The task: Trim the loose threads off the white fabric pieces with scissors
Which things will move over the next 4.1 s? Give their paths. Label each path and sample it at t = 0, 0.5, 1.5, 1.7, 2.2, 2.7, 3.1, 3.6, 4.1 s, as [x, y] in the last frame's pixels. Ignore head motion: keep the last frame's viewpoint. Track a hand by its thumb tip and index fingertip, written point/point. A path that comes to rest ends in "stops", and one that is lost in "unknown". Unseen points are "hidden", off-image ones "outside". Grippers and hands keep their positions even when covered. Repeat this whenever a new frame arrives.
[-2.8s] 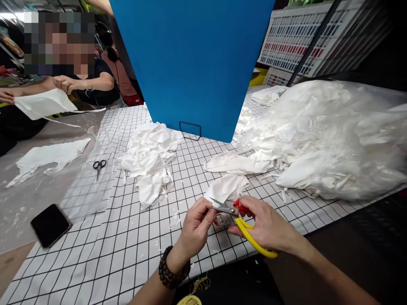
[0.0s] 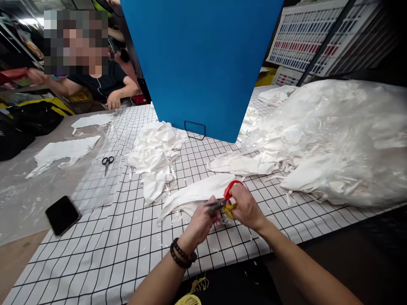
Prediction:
scissors with red and yellow handles: [226, 204] [221, 203] [229, 214] [228, 215] [230, 217] [245, 209] [247, 170] [242, 153] [218, 191]
white fabric piece: [197, 196] [191, 198] [192, 198] [192, 199] [194, 200] [202, 201] [171, 186] [153, 183] [153, 183]
white fabric piece: [239, 165] [239, 165] [239, 165] [239, 165] [239, 165] [239, 165] [239, 165] [233, 166] [218, 172]
left hand: [217, 197]/[225, 204] [213, 206]/[215, 214] [211, 209]/[215, 213] [210, 210]/[215, 215] [211, 212]/[216, 218] [207, 209]/[207, 207] [162, 177]/[161, 174] [207, 176]/[206, 179] unknown
right hand: [228, 200]/[225, 199] [213, 207]/[216, 199] [225, 218]/[232, 212] [225, 220]/[232, 213] [226, 221]/[238, 218] [234, 213]/[243, 213] [247, 173]/[247, 171] [239, 151]/[241, 148] [223, 180]/[220, 184]

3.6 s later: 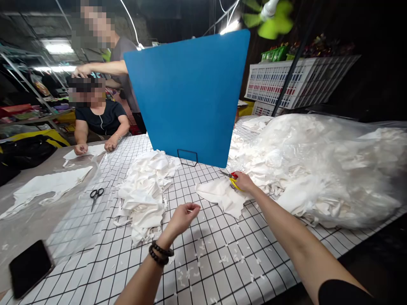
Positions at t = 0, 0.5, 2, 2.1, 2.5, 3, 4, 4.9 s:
scissors with red and yellow handles: [233, 179] [211, 222] [206, 204] [208, 204] [216, 217] [230, 230] [215, 239] [216, 242]
white fabric piece: [224, 195] [203, 210] [142, 251] [141, 253] [154, 241] [142, 250] [149, 231] [159, 226]
right hand: [230, 177]/[232, 174] [216, 210]/[213, 214] [203, 210]/[203, 203] [206, 208]/[207, 204] [210, 223]/[210, 218] [224, 236]/[227, 226] [211, 250]/[217, 239] [212, 250]/[221, 243]

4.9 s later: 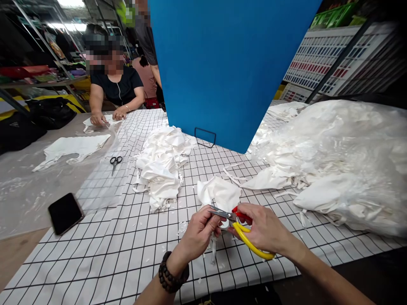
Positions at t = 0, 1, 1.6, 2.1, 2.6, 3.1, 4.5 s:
scissors with red and yellow handles: [237, 222] [218, 212] [248, 189] [241, 197] [249, 195] [244, 178] [242, 219]
white fabric piece: [218, 195] [216, 205] [224, 200] [225, 203] [233, 206] [241, 211] [228, 232]
left hand: [220, 216]/[225, 224] [211, 180]/[208, 177] [213, 188]/[214, 188] [215, 199]/[215, 196] [236, 200]/[230, 197] [240, 200]/[242, 204] [223, 216]/[228, 218]
right hand: [233, 228]/[243, 224] [222, 217]/[221, 214] [234, 197]/[237, 190] [231, 200]/[234, 195] [236, 201]/[241, 192] [237, 180]/[237, 175] [239, 232]/[247, 217]

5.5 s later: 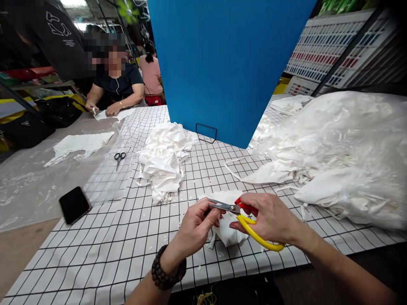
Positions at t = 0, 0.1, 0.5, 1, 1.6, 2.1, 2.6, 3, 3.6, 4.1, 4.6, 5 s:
scissors with red and yellow handles: [241, 214] [241, 214] [256, 199] [257, 181] [258, 190] [243, 190] [222, 193] [229, 191] [231, 195] [231, 195] [235, 201] [244, 210]
white fabric piece: [227, 225] [227, 224] [228, 217] [189, 191] [162, 176] [162, 176] hidden hidden hidden hidden hidden hidden
white fabric piece: [268, 173] [268, 173] [268, 173] [268, 173] [278, 172] [273, 180] [224, 214] [231, 218] [237, 217] [234, 217] [229, 215] [231, 212]
left hand: [219, 210]/[224, 215] [219, 210]/[224, 215] [222, 207]/[222, 209] [188, 182]/[189, 176] [254, 189]/[248, 186] [242, 179]/[233, 188] [211, 201]/[208, 200] [226, 206]/[218, 206] [213, 192]/[224, 212] [218, 200]/[223, 204] [217, 200]/[221, 210] [220, 202]/[225, 206]
right hand: [236, 224]/[250, 216] [234, 223]/[250, 216] [243, 206]/[253, 208] [256, 183]/[256, 178] [257, 190]/[256, 188] [245, 192]/[240, 186] [219, 196]/[220, 192] [220, 191]/[224, 187] [226, 197]/[227, 190] [222, 199]/[227, 190] [221, 201]/[226, 198] [238, 219]/[246, 211]

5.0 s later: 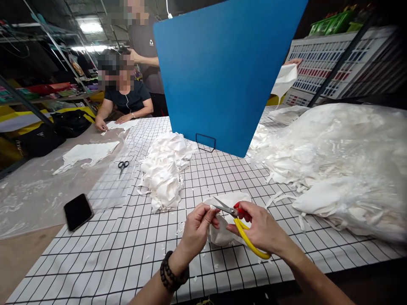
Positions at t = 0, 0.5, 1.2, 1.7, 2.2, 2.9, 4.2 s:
scissors with red and yellow handles: [238, 218] [233, 222] [232, 226] [269, 213] [242, 231] [241, 228] [242, 236]
white fabric piece: [226, 220] [224, 217] [222, 215] [218, 216] [210, 218] [207, 218] [203, 215]
left hand: [214, 210]/[219, 214] [216, 214]/[220, 221] [213, 218]/[218, 227] [183, 213]/[186, 220] [232, 248]/[235, 258] [230, 226]/[234, 235] [226, 225]/[230, 235]
right hand: [232, 227]/[240, 219] [229, 228]/[238, 223] [227, 230]/[239, 229] [257, 217]/[261, 214] [242, 234]/[243, 230] [230, 229]/[232, 219] [237, 243]/[246, 237]

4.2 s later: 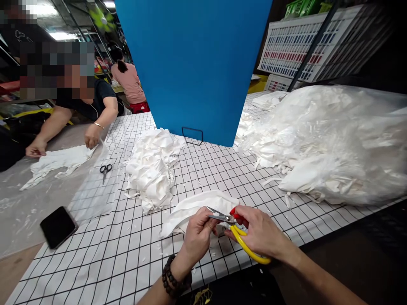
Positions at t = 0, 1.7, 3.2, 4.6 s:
scissors with red and yellow handles: [235, 225] [257, 160] [240, 172] [292, 164]
white fabric piece: [194, 211] hidden [155, 182] [155, 182]
white fabric piece: hidden hidden [223, 200] [208, 170]
right hand: [230, 231]/[238, 225] [258, 161]/[261, 160] [235, 176]/[235, 172] [267, 174]/[274, 172]

